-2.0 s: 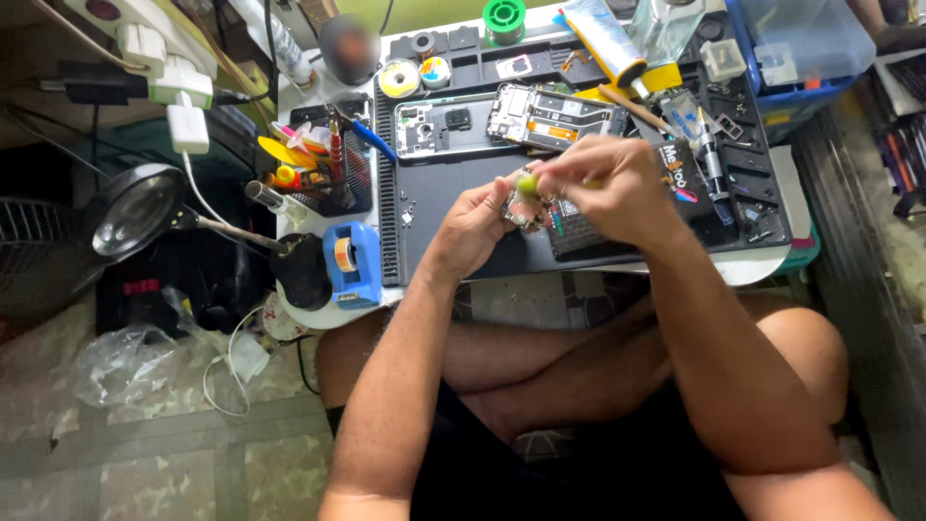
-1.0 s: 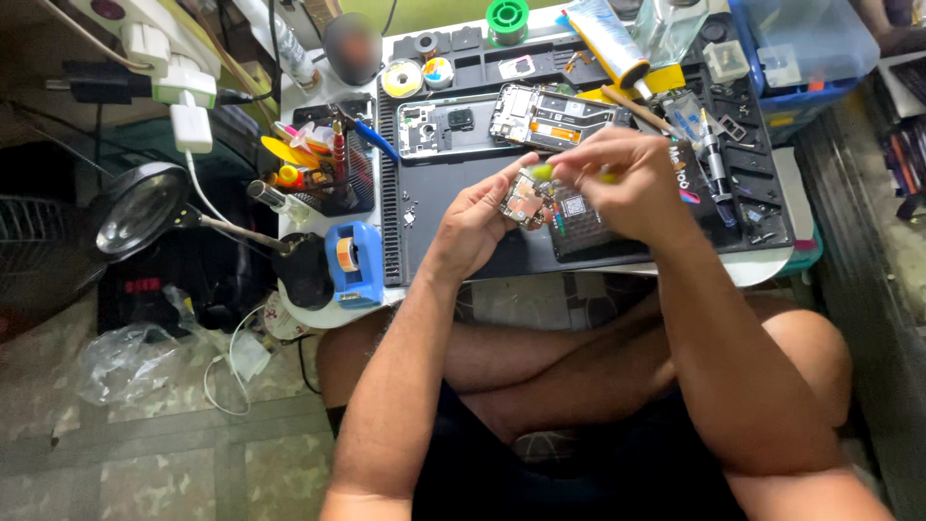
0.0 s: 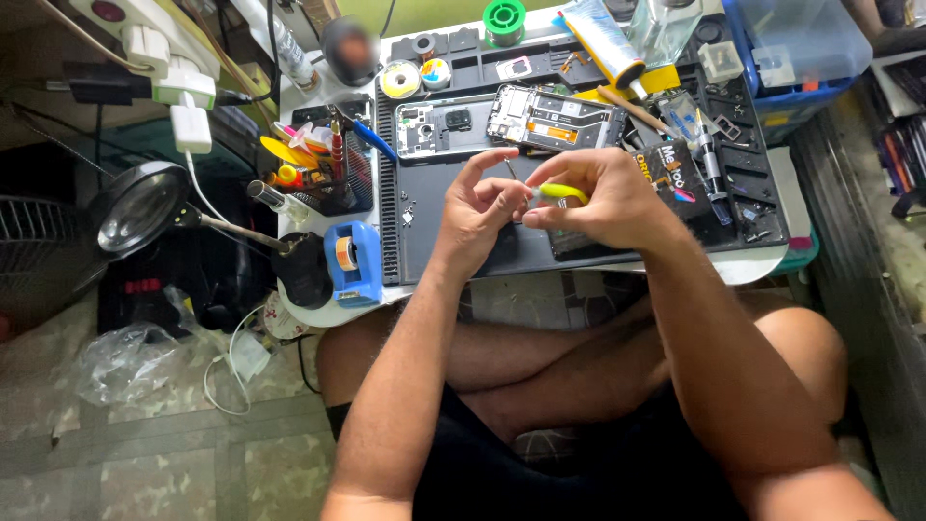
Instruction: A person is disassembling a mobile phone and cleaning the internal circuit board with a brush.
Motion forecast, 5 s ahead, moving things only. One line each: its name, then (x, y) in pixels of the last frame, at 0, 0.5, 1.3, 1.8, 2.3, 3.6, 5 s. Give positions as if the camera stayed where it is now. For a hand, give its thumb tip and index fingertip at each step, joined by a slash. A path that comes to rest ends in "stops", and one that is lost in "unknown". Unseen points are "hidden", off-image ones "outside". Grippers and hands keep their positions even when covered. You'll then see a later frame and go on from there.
phone circuit board: (519, 184) (526, 182) (529, 183) (538, 190) (535, 189) (507, 172) (519, 183)
small yellow-green brush: (561, 192) (572, 186) (574, 173) (573, 174) (582, 178) (569, 166) (577, 164)
left hand: (520, 187)/(513, 153) (524, 185)/(514, 142) (539, 204)/(515, 140) (548, 223)/(511, 134) (521, 199)/(505, 133) (518, 191)/(503, 146) (529, 205)/(520, 157)
right hand: (531, 221)/(523, 188) (538, 219)/(532, 181) (534, 219)/(529, 175) (535, 222)/(523, 161) (538, 222)/(527, 153) (560, 163)/(556, 150) (570, 162)/(569, 153)

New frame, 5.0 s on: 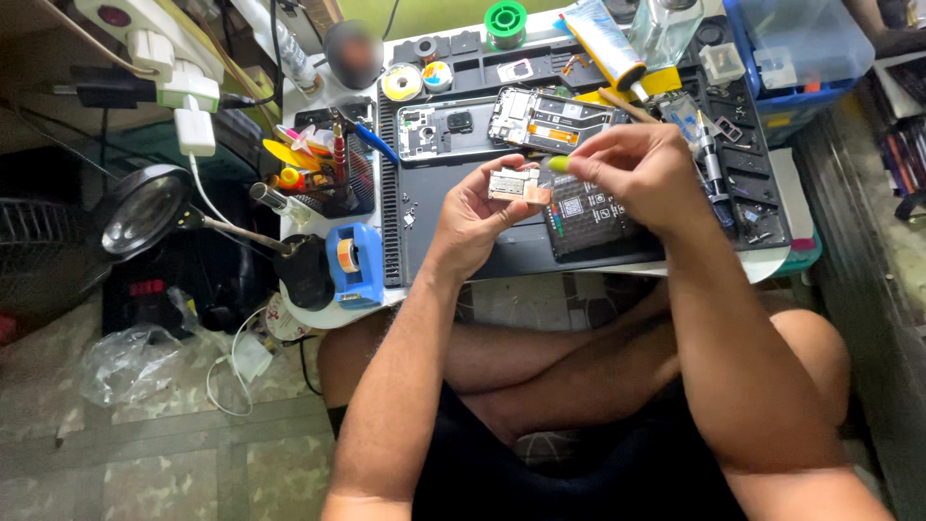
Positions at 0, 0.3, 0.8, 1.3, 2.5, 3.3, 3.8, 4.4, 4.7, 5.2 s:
small yellow-green brush: (577, 166) (566, 175) (556, 195) (564, 184) (544, 201) (546, 198) (561, 184) (614, 120) (610, 124) (620, 114)
left hand: (530, 207)/(521, 159) (534, 210)/(525, 163) (539, 216)/(531, 164) (539, 215)/(532, 165) (545, 212)/(525, 162) (546, 213)/(523, 162) (548, 217)/(530, 161) (537, 208)/(519, 156) (533, 199)/(511, 156) (538, 206)/(513, 159)
right hand: (571, 165)/(570, 155) (554, 175)/(556, 167) (549, 197)/(544, 192) (553, 184)/(555, 178) (523, 208)/(523, 200) (526, 208)/(528, 201) (539, 184)/(544, 183) (611, 109)/(610, 111) (589, 135)/(589, 125) (599, 132)/(605, 125)

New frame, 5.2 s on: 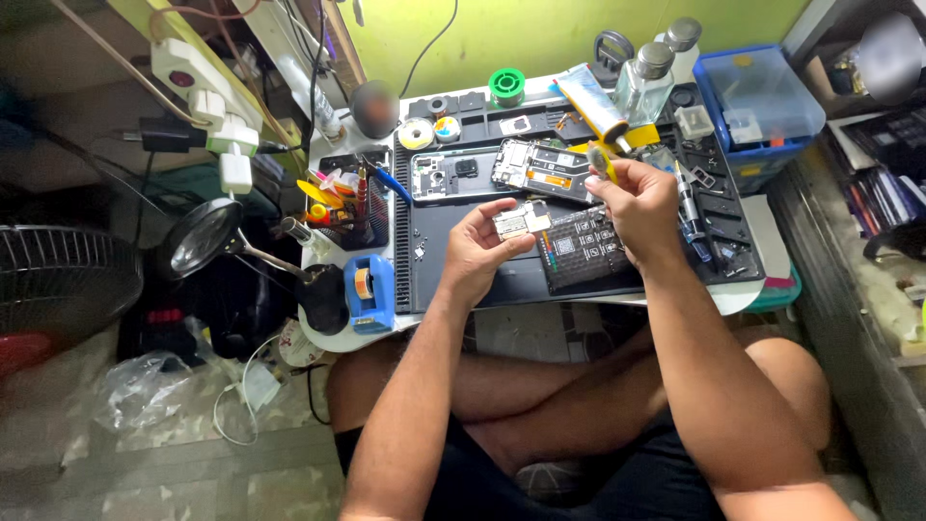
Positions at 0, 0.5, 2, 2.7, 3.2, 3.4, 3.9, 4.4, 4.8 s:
phone circuit board: (522, 220) (521, 221) (516, 227) (505, 227) (500, 215) (514, 227) (526, 222) (525, 230) (525, 232)
small yellow-green brush: (603, 165) (595, 181) (546, 219) (534, 236) (600, 177) (573, 205) (592, 205) (593, 212) (588, 212)
left hand: (534, 242)/(512, 202) (533, 243)/(511, 195) (518, 245)/(515, 198) (476, 210)/(523, 198) (465, 206)/(499, 190) (519, 244)/(522, 203) (528, 245)/(507, 194) (525, 254)/(502, 213) (524, 255)/(499, 216)
right hand: (586, 180)/(591, 174) (570, 190)/(570, 184) (530, 222)/(525, 209) (521, 238)/(515, 222) (611, 161)/(571, 173) (541, 246)/(538, 194) (546, 243)/(549, 201) (547, 250)/(549, 213) (546, 249)/(547, 216)

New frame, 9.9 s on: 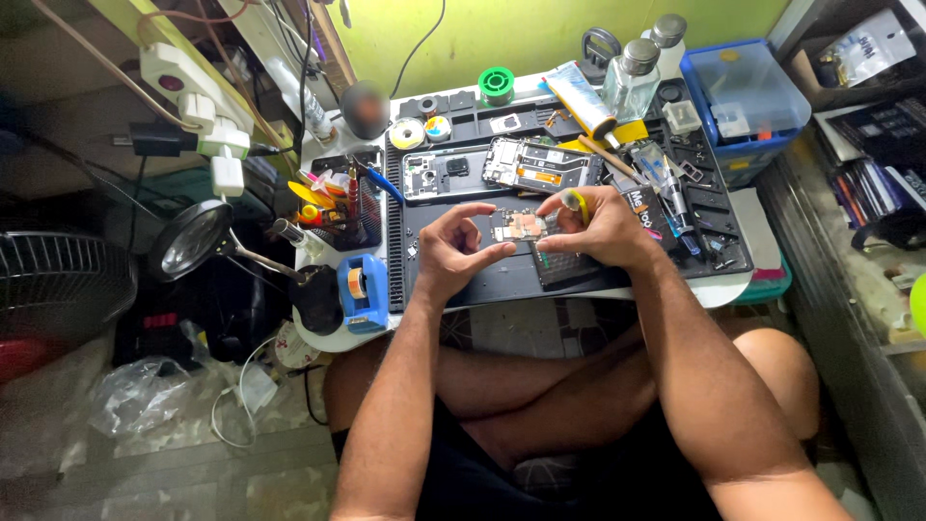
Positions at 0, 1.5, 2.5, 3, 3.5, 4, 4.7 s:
right hand: (542, 249)/(542, 216) (538, 238)/(537, 212) (538, 235)/(535, 203) stops

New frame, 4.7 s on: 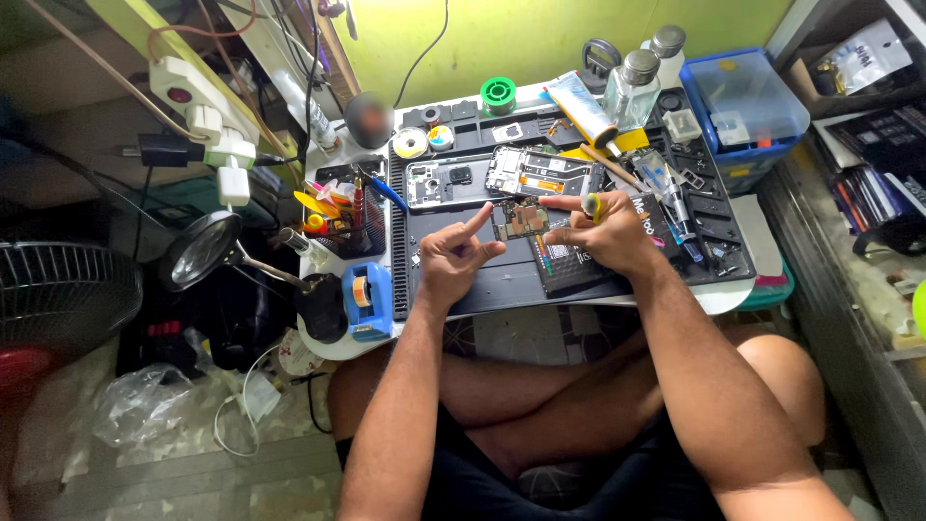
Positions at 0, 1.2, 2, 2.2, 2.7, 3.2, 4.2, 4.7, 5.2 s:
right hand: (539, 244)/(541, 205) (544, 245)/(545, 207) (545, 244)/(546, 206) (545, 245)/(546, 206) (545, 250)/(545, 208) (550, 259)/(549, 212) stops

